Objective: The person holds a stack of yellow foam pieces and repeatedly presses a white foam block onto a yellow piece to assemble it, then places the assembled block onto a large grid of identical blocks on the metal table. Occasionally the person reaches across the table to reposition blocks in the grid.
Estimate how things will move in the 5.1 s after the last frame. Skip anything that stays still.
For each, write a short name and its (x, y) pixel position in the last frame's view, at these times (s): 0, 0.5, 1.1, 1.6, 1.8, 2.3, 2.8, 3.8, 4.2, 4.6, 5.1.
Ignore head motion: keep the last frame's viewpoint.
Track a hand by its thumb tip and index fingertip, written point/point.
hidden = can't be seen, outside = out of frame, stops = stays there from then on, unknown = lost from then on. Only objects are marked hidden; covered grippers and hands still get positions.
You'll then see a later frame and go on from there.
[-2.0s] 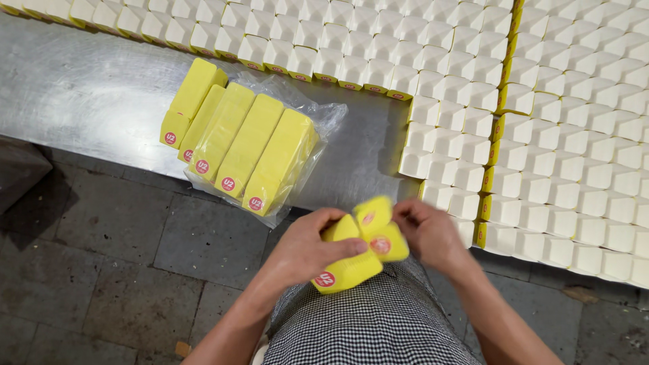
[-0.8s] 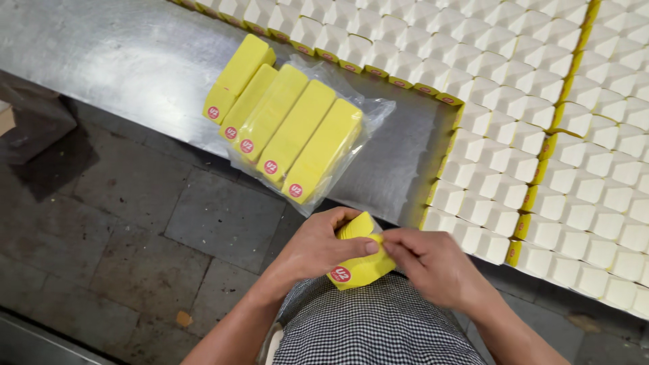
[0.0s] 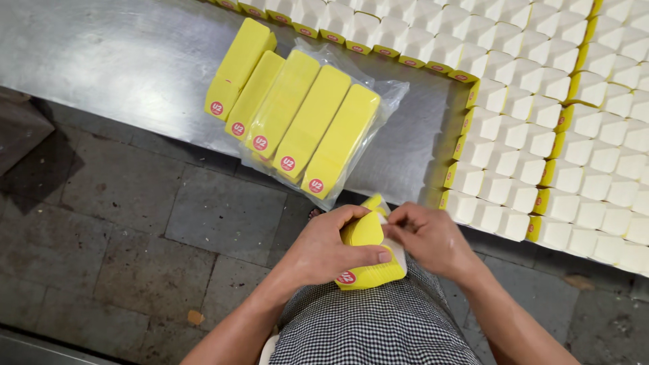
short stack of yellow paper cups: (369, 255) (389, 238) (397, 236) (384, 248) (389, 243) (388, 238) (377, 244) (347, 245) (343, 250) (348, 253) (358, 240)
row of yellow-and-white paper cups: (377, 209) (426, 187) (430, 158) (455, 116) (456, 116) (456, 116) (456, 116) (456, 116) (456, 116) (456, 116) hidden
pair of yellow-and-white paper cups: hidden hidden hidden hidden hidden (428, 206) (423, 197) (436, 187) (436, 187) (436, 187) hidden
row of yellow-and-white paper cups: hidden hidden hidden hidden hidden hidden hidden hidden (353, 208) (372, 196) (423, 118)
left hand: (382, 256)/(368, 218) (408, 237)/(392, 199) (420, 223)/(393, 195) (395, 236)/(376, 216) (403, 233)/(383, 209) (405, 230)/(387, 207) (399, 234)/(380, 214) (362, 243)/(348, 216) (355, 253)/(343, 216) (363, 261)/(349, 212) (374, 229)/(345, 197)
right hand: (396, 218)/(398, 218) (431, 188)/(432, 185) (435, 170)/(445, 164) (439, 140)/(448, 114) (424, 195)/(419, 185) (440, 208)/(434, 198) (426, 199)/(429, 190) (378, 235)/(367, 232) (370, 219)/(371, 213) (385, 208)/(389, 199) (415, 141)/(427, 129)

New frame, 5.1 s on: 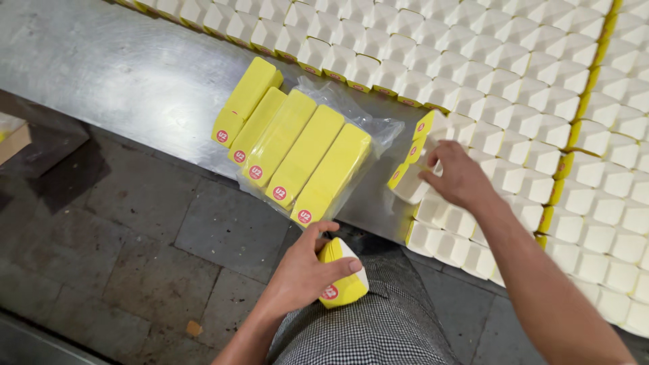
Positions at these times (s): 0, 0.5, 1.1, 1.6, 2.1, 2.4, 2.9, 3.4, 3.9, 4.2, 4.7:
short stack of yellow paper cups: (342, 275) (339, 286) (325, 264) (309, 273) (316, 270) (313, 264) (241, 227) (234, 227) (271, 224) (296, 220) hidden
long stack of yellow paper cups: (244, 100) (244, 100) (244, 100) (244, 100) (244, 100) (244, 100) (165, 75) stops
long stack of yellow paper cups: (257, 126) (257, 126) (257, 126) (257, 126) (257, 126) (257, 126) (176, 100) (173, 94) stops
clear plastic bag of yellow cup stacks: (308, 157) (308, 157) (308, 157) (308, 157) (308, 157) (305, 152) (217, 129) stops
pair of yellow-and-white paper cups: hidden hidden (371, 228) (376, 223) (399, 218) (397, 207) (397, 207) (397, 207) hidden hidden hidden
row of yellow-and-white paper cups: hidden hidden hidden hidden hidden hidden hidden (259, 201) (308, 187) (327, 170) (397, 138)
left hand: (357, 266)/(335, 230) (344, 282)/(339, 254) (333, 263)/(329, 232) (320, 268)/(318, 242) (321, 270)/(322, 236) (313, 262)/(311, 233) (239, 223)/(246, 200) (236, 233)/(252, 196) (280, 234)/(278, 196) (307, 234)/(297, 179) (320, 230)/(288, 176)
right hand: (410, 179)/(422, 167) (400, 184)/(408, 166) (388, 236)/(388, 230) (390, 224)/(397, 213) (384, 195)/(395, 189) (326, 170)/(354, 155) (270, 146)/(298, 129) (287, 211)/(290, 206) (317, 191)/(326, 189) (341, 199)/(341, 187) (394, 166)/(401, 151)

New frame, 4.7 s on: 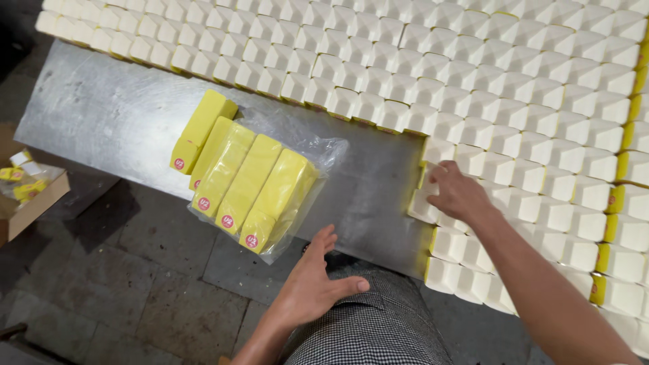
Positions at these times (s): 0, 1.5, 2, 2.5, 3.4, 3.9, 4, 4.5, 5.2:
long stack of yellow paper cups: (201, 130) (201, 134) (211, 173) (227, 235) (269, 318) (286, 331) (279, 331) (242, 338) (252, 327)
row of yellow-and-white paper cups: hidden hidden hidden hidden hidden hidden hidden (296, 312) (330, 244)
left hand: (366, 287)/(326, 227) (217, 169)/(190, 143) unknown
right hand: (427, 204)/(433, 188) (204, 108)/(226, 94) unknown

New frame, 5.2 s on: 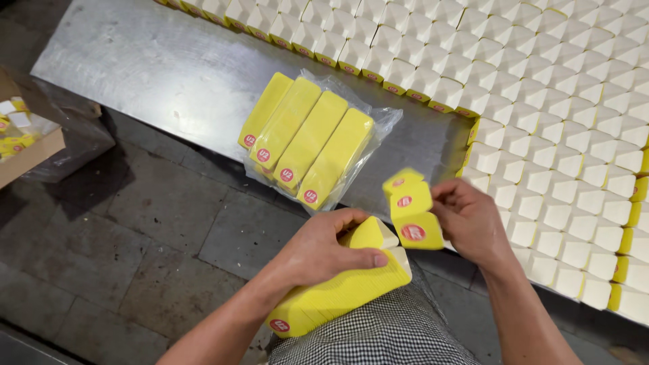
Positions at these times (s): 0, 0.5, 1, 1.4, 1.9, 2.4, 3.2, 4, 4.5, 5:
long stack of yellow paper cups: (342, 285) (359, 279) (357, 277) (360, 278) (344, 280) (330, 281) (343, 275) (354, 274) (338, 289) (340, 281)
row of yellow-and-white paper cups: (412, 209) (409, 201) (456, 148) (459, 148) (459, 148) (459, 148) (459, 148) (459, 148) hidden hidden
pair of yellow-and-white paper cups: hidden hidden hidden (402, 254) (392, 232) (433, 214) (437, 228) (437, 228) hidden hidden
row of yellow-and-white paper cups: hidden hidden hidden hidden hidden hidden (419, 199) (393, 190) (430, 141) (431, 139)
left hand: (382, 262)/(375, 229) (398, 244)/(383, 214) (386, 242)/(372, 222) (398, 259)/(392, 221) (379, 259)/(374, 229) (372, 246)/(361, 228) (380, 247)/(369, 222) (392, 256)/(379, 217) (366, 239)/(352, 229) (374, 259)/(372, 229)
right hand: (417, 209)/(419, 204) (419, 206)/(426, 204) (442, 175)/(453, 154) (416, 253)/(404, 256) (408, 235)/(402, 227) (427, 214)/(429, 211) (426, 207)/(422, 197) (401, 226)/(396, 215) (423, 167)/(432, 149) (394, 257)/(384, 261)

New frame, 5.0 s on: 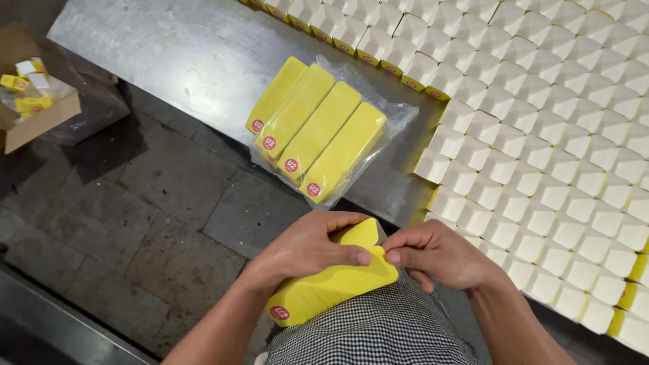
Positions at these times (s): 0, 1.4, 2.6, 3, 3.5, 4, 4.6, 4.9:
long stack of yellow paper cups: (333, 279) (286, 276) (215, 222) (234, 218) (255, 209) (268, 214) (280, 211) (272, 210)
pair of yellow-and-white paper cups: (381, 253) (413, 206) (414, 204) (414, 204) (414, 204) (414, 204) (414, 204) hidden
row of yellow-and-white paper cups: hidden hidden (227, 207) (295, 178) (321, 155) (411, 130) (419, 127) (419, 127)
pair of yellow-and-white paper cups: hidden hidden hidden hidden hidden hidden (330, 210) (356, 176)
left hand: (369, 262)/(372, 230) (317, 238)/(314, 220) (234, 211)/(260, 184) (264, 205)/(286, 181) (287, 201)/(303, 166) (300, 179)/(303, 164) (311, 197)/(325, 173) (305, 192)/(312, 176)
right hand: (391, 259)/(381, 262) (409, 205)/(420, 196) (246, 217)/(245, 218) (311, 199)/(317, 192) (335, 177)/(333, 179) (407, 155)/(416, 143) (346, 213)/(339, 218) (377, 178)/(379, 178)

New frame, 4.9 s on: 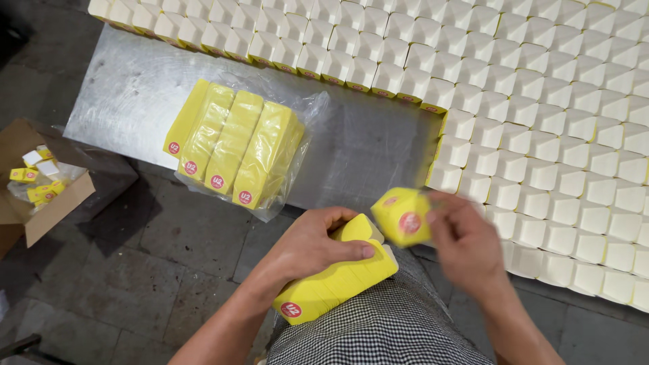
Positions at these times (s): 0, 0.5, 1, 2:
long stack of yellow paper cups: (337, 275) (321, 283) (323, 284) (327, 283)
pair of yellow-and-white paper cups: (404, 216) (411, 216) (437, 221) hidden
left hand: (369, 252)/(364, 228) (358, 248)/(351, 233) (355, 261)/(356, 234) (356, 262)/(348, 226)
right hand: (428, 214)/(428, 213) (419, 221)/(427, 199) (424, 224)/(435, 209) (390, 207)/(386, 199)

